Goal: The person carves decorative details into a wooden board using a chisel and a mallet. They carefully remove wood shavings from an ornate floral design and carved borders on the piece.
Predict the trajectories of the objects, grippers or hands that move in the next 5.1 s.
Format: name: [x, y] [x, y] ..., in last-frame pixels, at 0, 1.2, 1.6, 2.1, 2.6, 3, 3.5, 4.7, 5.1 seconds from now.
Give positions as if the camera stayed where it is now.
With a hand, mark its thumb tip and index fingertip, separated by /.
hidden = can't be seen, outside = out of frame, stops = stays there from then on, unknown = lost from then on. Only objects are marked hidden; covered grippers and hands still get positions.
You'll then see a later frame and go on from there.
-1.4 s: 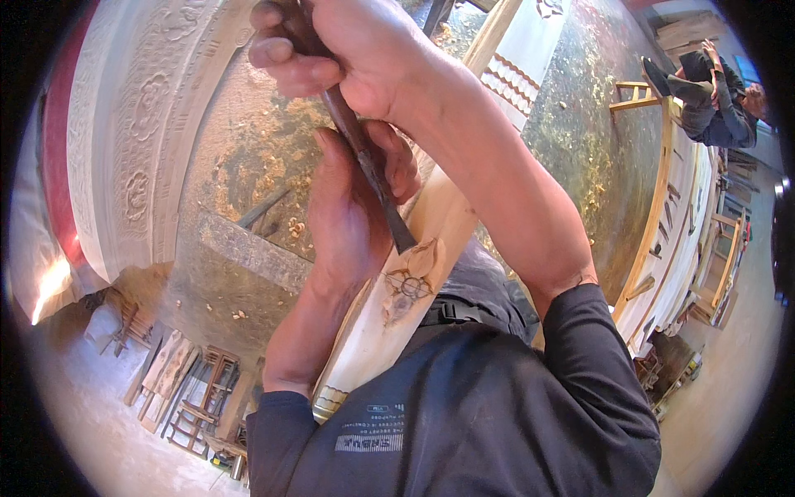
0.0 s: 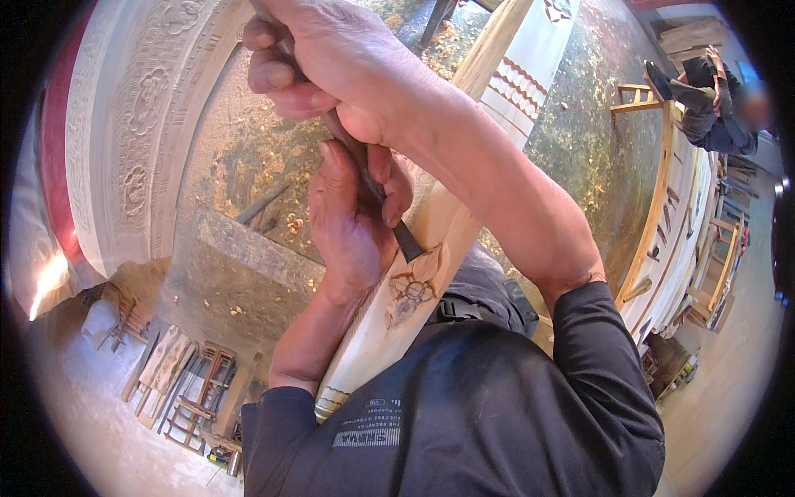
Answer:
wood-handled carving chisel: [349, 143] [302, 214] [289, 238] [294, 241] [365, 123] [376, 118] [391, 114] [363, 132] [434, 98]
left hand: [309, 145]/[373, 164] [290, 232]/[339, 199] [294, 257]/[330, 210] [287, 255]/[325, 217] [307, 191]/[335, 182] [333, 199]/[357, 190] [357, 131]/[423, 141] [331, 135]/[384, 153] [391, 107]/[445, 116]
right hand: outside/[247, 53] [121, 115]/[172, 195] [98, 170]/[163, 246] [109, 190]/[179, 247] outside/[253, 17] outside outside outside/[279, 26] outside

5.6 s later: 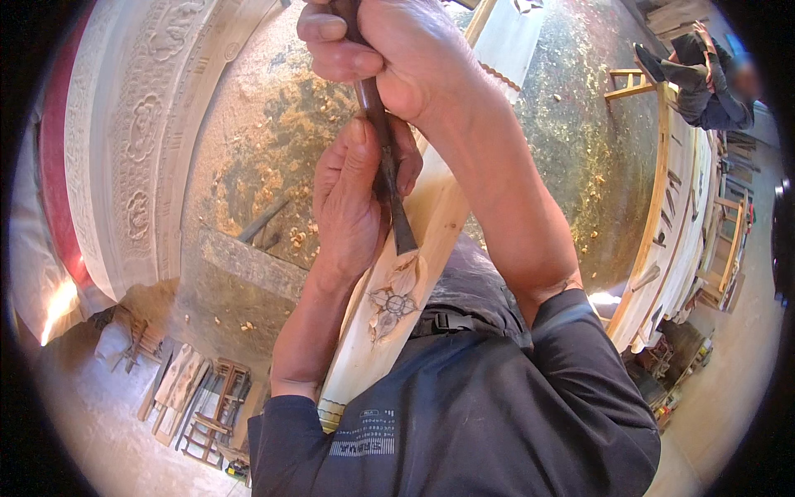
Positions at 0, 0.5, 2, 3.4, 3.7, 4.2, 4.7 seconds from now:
left hand: [345, 120]/[405, 136] [355, 110]/[402, 147] [363, 117]/[394, 164] [372, 126]/[414, 148] [369, 125]/[410, 148] [365, 120]/[398, 157] [359, 126]/[395, 161]
right hand: outside outside outside/[316, 22] outside outside outside/[331, 5] outside/[321, 22]

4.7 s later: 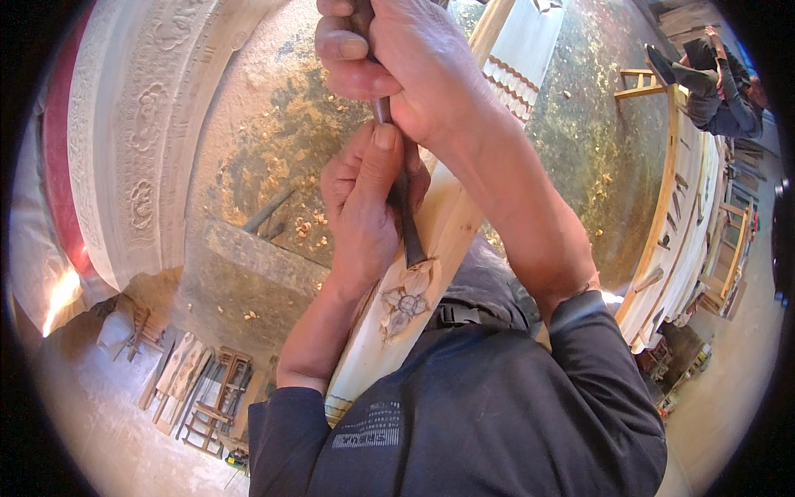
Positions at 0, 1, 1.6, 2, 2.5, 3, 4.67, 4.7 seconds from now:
wood-handled carving chisel: [384, 121] [526, 133] [462, 115] [404, 126] [373, 144] [352, 151] [467, 107] [449, 108]
left hand: [377, 124]/[413, 161] [414, 277]/[414, 264] [302, 215]/[298, 204] [394, 182]/[402, 167] [403, 193]/[419, 183] [388, 194]/[406, 193] [426, 183]/[432, 172] [425, 178]/[433, 168]
right hand: outside/[339, 13] [563, 3]/[555, 30] outside outside outside/[288, 8] outside/[258, 39] outside outside

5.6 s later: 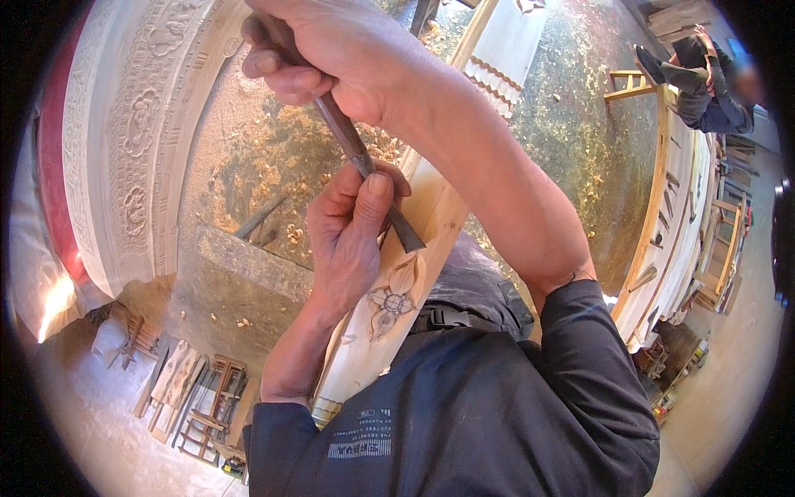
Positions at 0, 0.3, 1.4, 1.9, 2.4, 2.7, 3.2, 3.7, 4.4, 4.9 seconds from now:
wood-handled carving chisel: [348, 139] [347, 140] [342, 143] [335, 155] [331, 160] [348, 156] [326, 167] [328, 168] [368, 130] [405, 128]
left hand: [381, 174]/[400, 187] [383, 175]/[400, 188] [378, 174]/[395, 197] [374, 184]/[391, 198] [377, 184]/[389, 208] [391, 187]/[396, 209] [386, 188]/[390, 210] [382, 189]/[387, 213] [407, 178]/[409, 207] [425, 180]/[417, 209]
right hand: outside/[250, 49] outside/[251, 53] outside/[239, 57] [215, 10]/[222, 69] [208, 24]/[215, 83] outside/[235, 59] [205, 34]/[220, 90] [192, 50]/[211, 106] outside outside

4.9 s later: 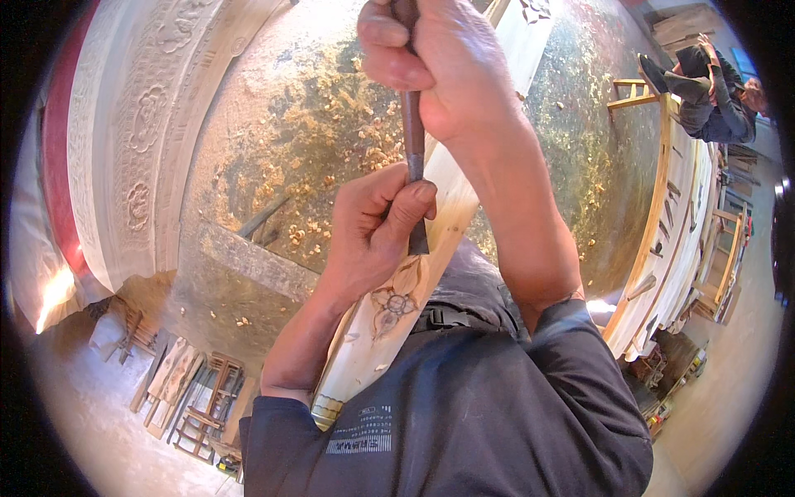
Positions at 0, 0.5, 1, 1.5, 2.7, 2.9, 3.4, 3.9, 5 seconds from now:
wood-handled carving chisel: [414, 134] [404, 133] [421, 133] [364, 133] [324, 195] [316, 200] [339, 169] [570, 203] [385, 143]
left hand: [432, 185]/[422, 213] [426, 182]/[417, 210] [435, 182]/[421, 213] [395, 179]/[408, 210] [370, 208]/[378, 222] [367, 212]/[373, 222] [343, 210]/[367, 212] [340, 228]/[352, 232] [402, 218]/[406, 207]
right hand: outside outside/[369, 6] outside/[392, 5] outside/[275, 2] [174, 104]/[206, 158] [172, 125]/[208, 175] [224, 17]/[231, 80] [675, 32]/[656, 76] outside/[348, 8]

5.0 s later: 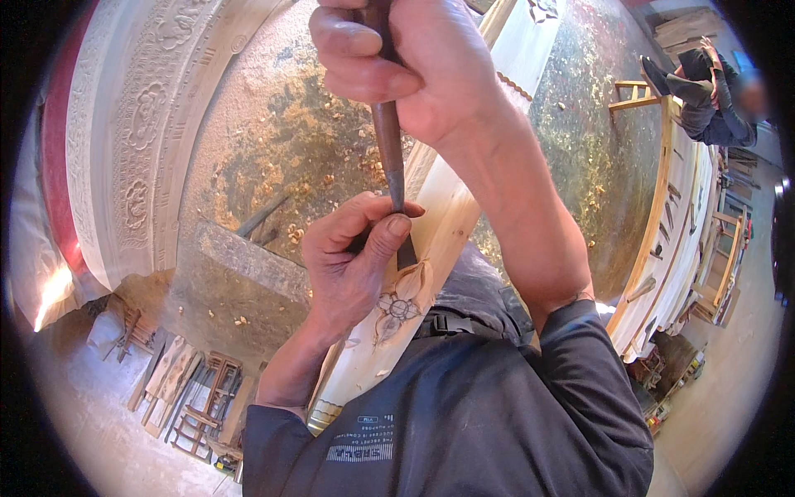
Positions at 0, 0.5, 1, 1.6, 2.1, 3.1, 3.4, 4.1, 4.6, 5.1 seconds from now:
wood-handled carving chisel: [389, 143] [388, 141] [382, 142] [532, 154] [555, 209] [579, 286] [578, 277] [580, 271] [588, 279] [607, 260]
left hand: [405, 221]/[410, 210] [404, 220]/[408, 214] [404, 219]/[405, 216] [272, 222]/[302, 228] [565, 374]/[594, 347] [552, 301]/[561, 267] [552, 295]/[562, 260] [550, 284]/[560, 253] [554, 294]/[576, 259] [468, 284]/[485, 241]
right hand: outside/[353, 1] outside outside/[351, 7] [648, 19]/[627, 47] [730, 363]/[677, 360] [601, 304]/[602, 271] [601, 294]/[598, 263] [609, 287]/[604, 257] [637, 306]/[620, 275] [671, 281]/[630, 268]

